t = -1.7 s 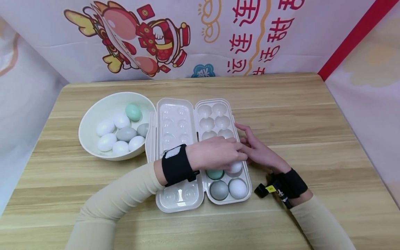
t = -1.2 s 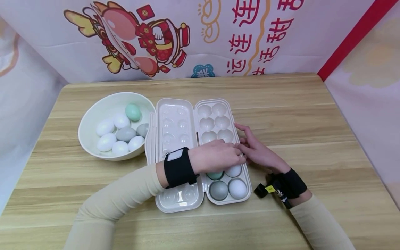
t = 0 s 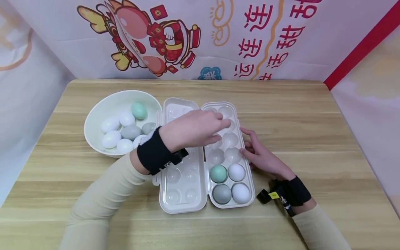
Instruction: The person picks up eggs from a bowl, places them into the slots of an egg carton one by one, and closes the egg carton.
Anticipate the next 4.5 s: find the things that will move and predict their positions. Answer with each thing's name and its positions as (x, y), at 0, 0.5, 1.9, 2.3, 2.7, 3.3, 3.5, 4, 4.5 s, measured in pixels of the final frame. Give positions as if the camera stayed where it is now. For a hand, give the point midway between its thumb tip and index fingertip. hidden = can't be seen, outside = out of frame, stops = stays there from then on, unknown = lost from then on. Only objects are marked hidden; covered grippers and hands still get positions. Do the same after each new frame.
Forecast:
mint green egg: (139, 110) (139, 110) (139, 110) (139, 110) (140, 115) (144, 114) (144, 114) (143, 107) (156, 102)
left hand: (220, 135) (178, 108) (135, 107) (137, 106) (137, 112) (142, 115) (144, 114) (144, 109) (157, 104)

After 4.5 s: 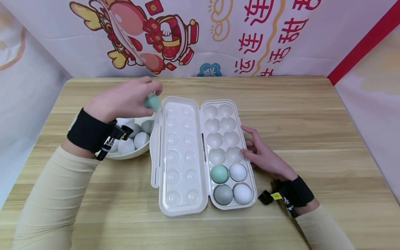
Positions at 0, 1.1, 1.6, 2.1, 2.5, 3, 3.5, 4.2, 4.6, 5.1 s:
mint green egg: (152, 102) (199, 118) (216, 133) (220, 147) (219, 154) stops
left hand: (155, 104) (200, 120) (217, 132) (220, 148) (222, 153) (220, 153) (216, 153) (204, 138) (195, 129) (167, 115)

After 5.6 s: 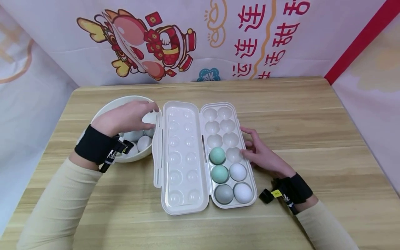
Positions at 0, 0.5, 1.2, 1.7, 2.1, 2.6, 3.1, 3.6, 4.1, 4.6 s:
grey egg: (149, 131) (149, 129) (150, 127) (147, 123) (145, 115) (154, 107) (181, 114) (215, 132) (233, 145) (234, 154)
left hand: (154, 121) (152, 123) (152, 129) (149, 125) (147, 117) (155, 111) (182, 118) (214, 134) (231, 147) (231, 155)

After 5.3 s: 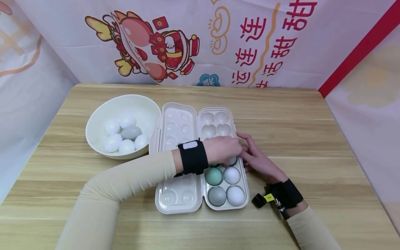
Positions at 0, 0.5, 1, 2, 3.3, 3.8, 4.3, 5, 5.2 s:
left hand: (227, 160) (227, 161) (225, 159) (214, 146) (198, 177) (195, 204) (209, 219) stops

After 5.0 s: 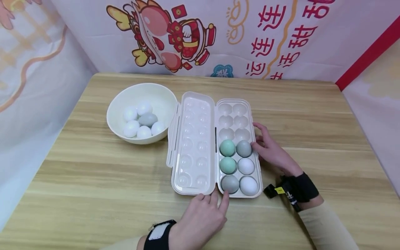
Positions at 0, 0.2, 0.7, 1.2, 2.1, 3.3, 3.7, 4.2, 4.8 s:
white plastic egg carton: (216, 144) (216, 144) (216, 144) (215, 144) (224, 139) (227, 130) (230, 128) (233, 127) (236, 126)
left hand: (223, 203) (224, 204) (225, 205) (222, 206) (218, 198) (197, 167) (196, 160) (195, 150) (188, 139)
right hand: (248, 132) (248, 131) (235, 109) (222, 107) (244, 105) (266, 111) (275, 116) (281, 124) (281, 135)

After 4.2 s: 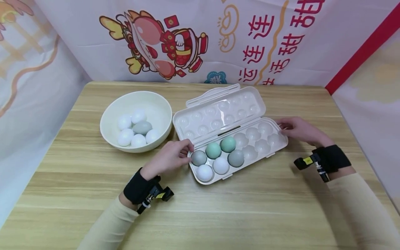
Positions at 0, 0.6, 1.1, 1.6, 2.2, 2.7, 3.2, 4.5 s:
left hand: (189, 156) (182, 145) (178, 140) (177, 141) (166, 126) (153, 119) (146, 108) (142, 115)
right hand: (273, 128) (274, 139) (269, 146) stops

